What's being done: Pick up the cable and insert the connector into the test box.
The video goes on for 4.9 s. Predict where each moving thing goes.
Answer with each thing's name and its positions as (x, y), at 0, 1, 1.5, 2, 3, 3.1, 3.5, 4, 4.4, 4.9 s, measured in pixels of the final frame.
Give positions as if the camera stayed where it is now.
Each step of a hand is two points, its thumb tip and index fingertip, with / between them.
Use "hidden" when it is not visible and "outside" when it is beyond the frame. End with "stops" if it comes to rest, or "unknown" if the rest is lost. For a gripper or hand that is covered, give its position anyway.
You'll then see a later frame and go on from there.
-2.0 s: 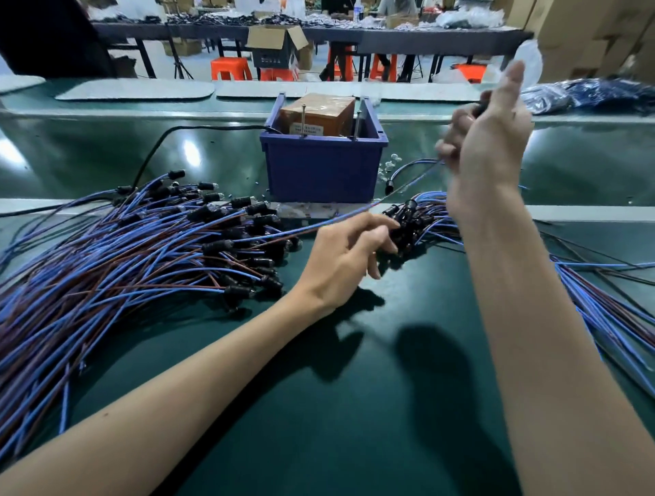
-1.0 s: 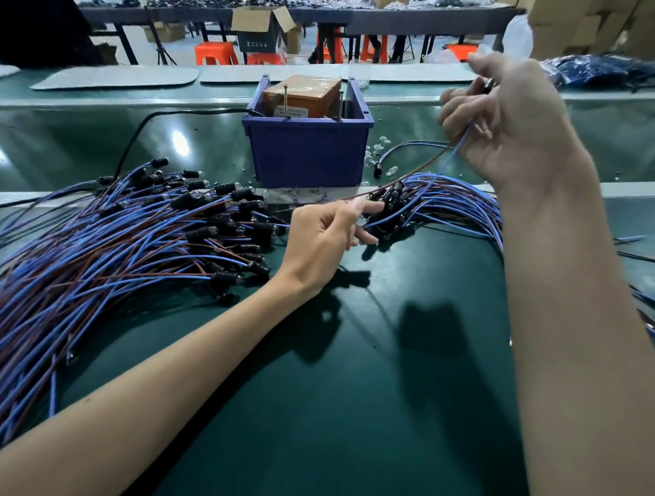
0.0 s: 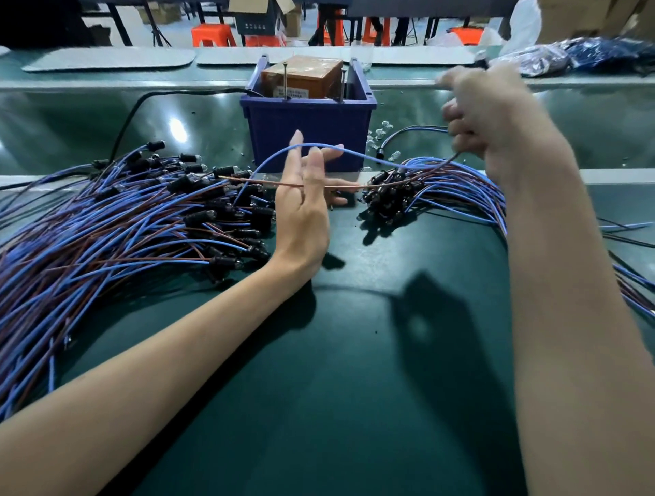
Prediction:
blue and brown cable with black lamp socket: (363, 174) (384, 226) (377, 209) (379, 210) (360, 224) (359, 223) (360, 219) (357, 222) (395, 240) (396, 239)
left hand: (313, 150)/(319, 128) (336, 151)/(332, 164) (345, 196)/(347, 147) (315, 155)/(328, 161) (295, 167)/(289, 146) (297, 166)/(292, 145) (303, 168)/(301, 146) (303, 167)/(301, 145) (316, 161)/(278, 125) (349, 193)/(361, 175)
right hand: (438, 79)/(442, 88) (366, 133)/(379, 124) (419, 114)/(416, 109) (419, 132)/(414, 117) (372, 161)/(357, 150) (370, 158)/(352, 147) (380, 144)/(367, 138) (373, 156)/(363, 154) (360, 187)/(341, 186) (390, 111)/(398, 144)

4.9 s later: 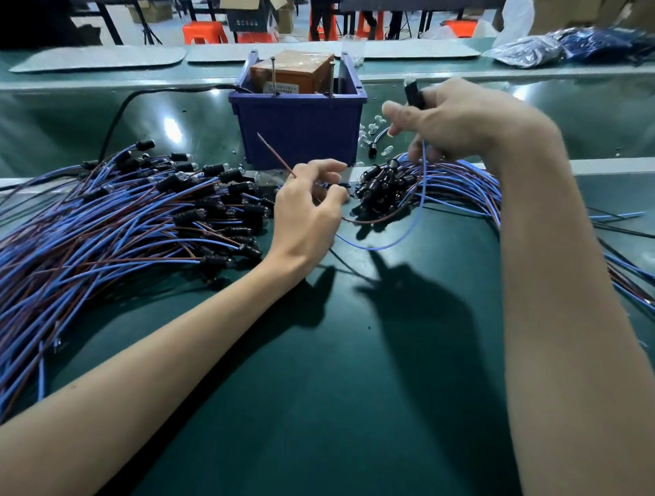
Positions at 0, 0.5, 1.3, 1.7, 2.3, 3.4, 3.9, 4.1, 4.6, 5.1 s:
blue and brown cable with black lamp socket: (387, 233) (420, 204) (470, 183) (486, 173) hidden hidden hidden hidden hidden hidden
blue and brown cable with black lamp socket: hidden hidden hidden hidden (228, 210) (366, 229) (363, 211) (360, 210) (363, 215) (365, 220)
left hand: (339, 188)/(352, 170) (377, 204)/(378, 217) (362, 209)/(358, 211) unknown
right hand: (379, 104)/(388, 137) (452, 96)/(452, 98) (418, 158)/(376, 148) (232, 255)/(242, 238) (300, 107)/(305, 111) (332, 147)/(333, 158) (365, 127)/(354, 142) (367, 129)/(359, 138) (348, 134)/(340, 142) (335, 135)/(328, 147)

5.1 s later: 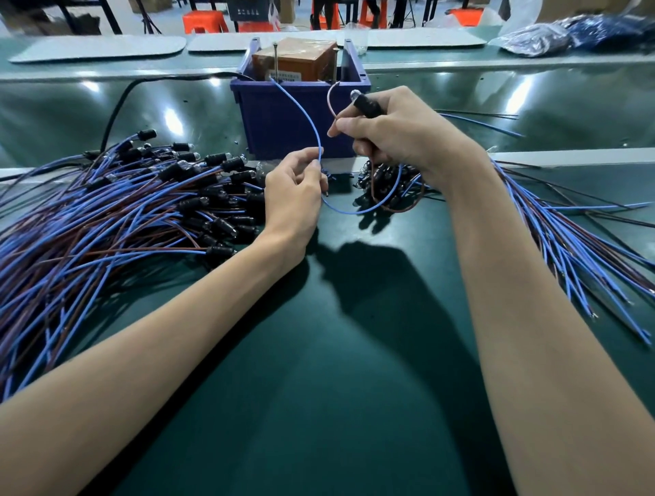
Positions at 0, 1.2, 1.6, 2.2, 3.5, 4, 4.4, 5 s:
blue and brown cable with black lamp socket: (368, 210) (394, 221) (382, 191) (422, 215) (469, 178) hidden hidden hidden
blue and brown cable with black lamp socket: hidden hidden hidden hidden hidden hidden (130, 209) (271, 177)
left hand: (313, 161)/(323, 149) (313, 163)/(329, 150) (328, 155)/(334, 185) (377, 200)/(382, 257) (354, 164)/(393, 224) (379, 186)/(388, 235) (347, 236)/(353, 194) (344, 161)/(362, 161)
right hand: (338, 123)/(332, 136) (378, 85)/(395, 141) (434, 100)/(452, 110) (447, 92)/(436, 85) (409, 152)/(378, 138) (342, 122)/(316, 113) (230, 183)/(237, 165) (392, 20)/(380, 63)

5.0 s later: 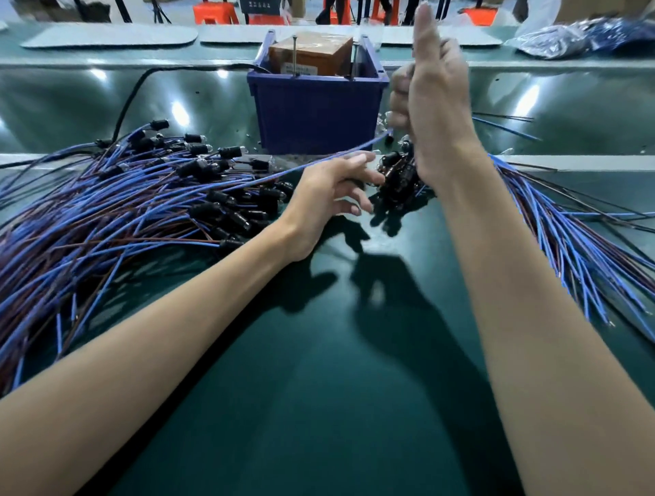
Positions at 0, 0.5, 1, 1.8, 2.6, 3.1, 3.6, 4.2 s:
blue and brown cable with black lamp socket: (287, 172) (388, 207) (382, 222) (371, 209) stops
left hand: (362, 158)/(379, 159) (348, 155)/(363, 182) (350, 152)/(367, 172) (304, 151)/(312, 141) (326, 157)/(340, 147) (304, 157)/(316, 142) (290, 156)/(299, 142) (305, 157)/(322, 143)
right hand: (420, 15)/(404, 59) (391, 118)/(395, 146) (354, 131)/(364, 148) (373, 115)/(361, 125) (352, 118)/(345, 126) (354, 116)/(345, 124) (351, 115)/(340, 124) (373, 121)/(362, 130)

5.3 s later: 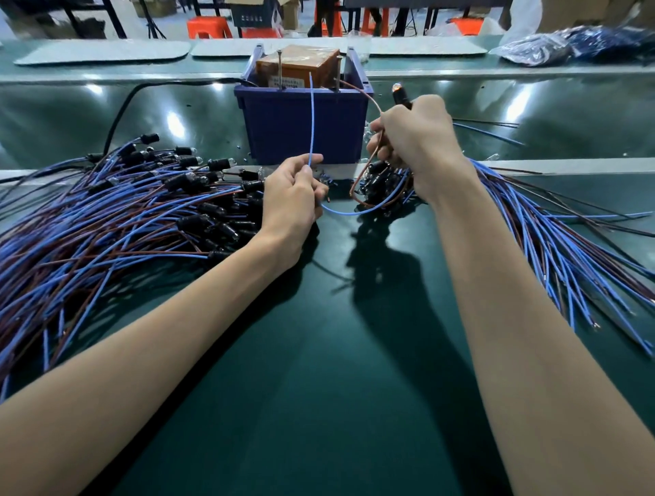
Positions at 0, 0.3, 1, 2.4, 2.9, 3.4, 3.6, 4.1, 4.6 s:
blue and brown cable with black lamp socket: (358, 212) (363, 237) (380, 198) (482, 177) (482, 177) (482, 177) hidden hidden hidden
blue and brown cable with black lamp socket: hidden hidden hidden hidden (138, 208) (232, 185) (285, 167) (337, 160) (367, 216)
left hand: (302, 171)/(322, 160) (296, 156)/(311, 150) (321, 182)/(274, 137) unknown
right hand: (387, 131)/(373, 135) (348, 144)/(345, 160) (429, 81)/(456, 93) (245, 220)/(229, 201) (224, 159)/(236, 170) (353, 8)/(337, 21) (416, 38)/(424, 26) (439, 47)/(433, 85) (322, 127)/(323, 138)

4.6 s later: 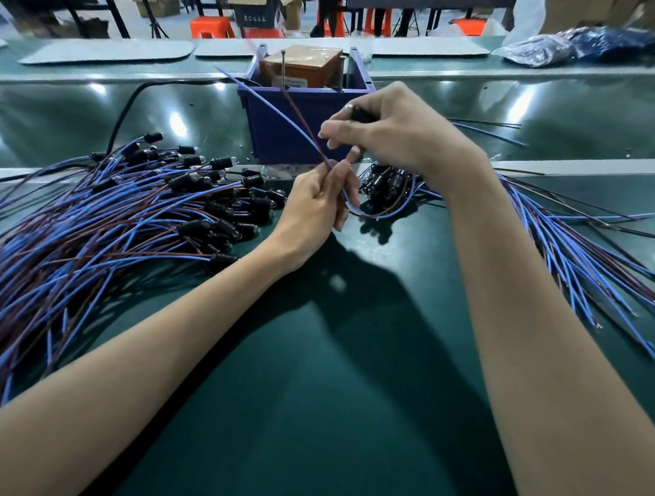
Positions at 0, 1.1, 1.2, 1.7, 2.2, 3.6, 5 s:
blue and brown cable with black lamp socket: (368, 216) (359, 196) (358, 198) (359, 200) (356, 202) (355, 210) hidden
left hand: (341, 159)/(354, 188) (298, 150)/(291, 133) (291, 156)/(289, 139) (300, 161)/(306, 138) (306, 162)/(315, 139) (319, 177)/(337, 165) unknown
right hand: (324, 127)/(325, 138) (370, 110)/(361, 127) (366, 113)/(358, 128) (358, 118)/(335, 118) (345, 120)/(325, 116) (320, 121)/(296, 114) unknown

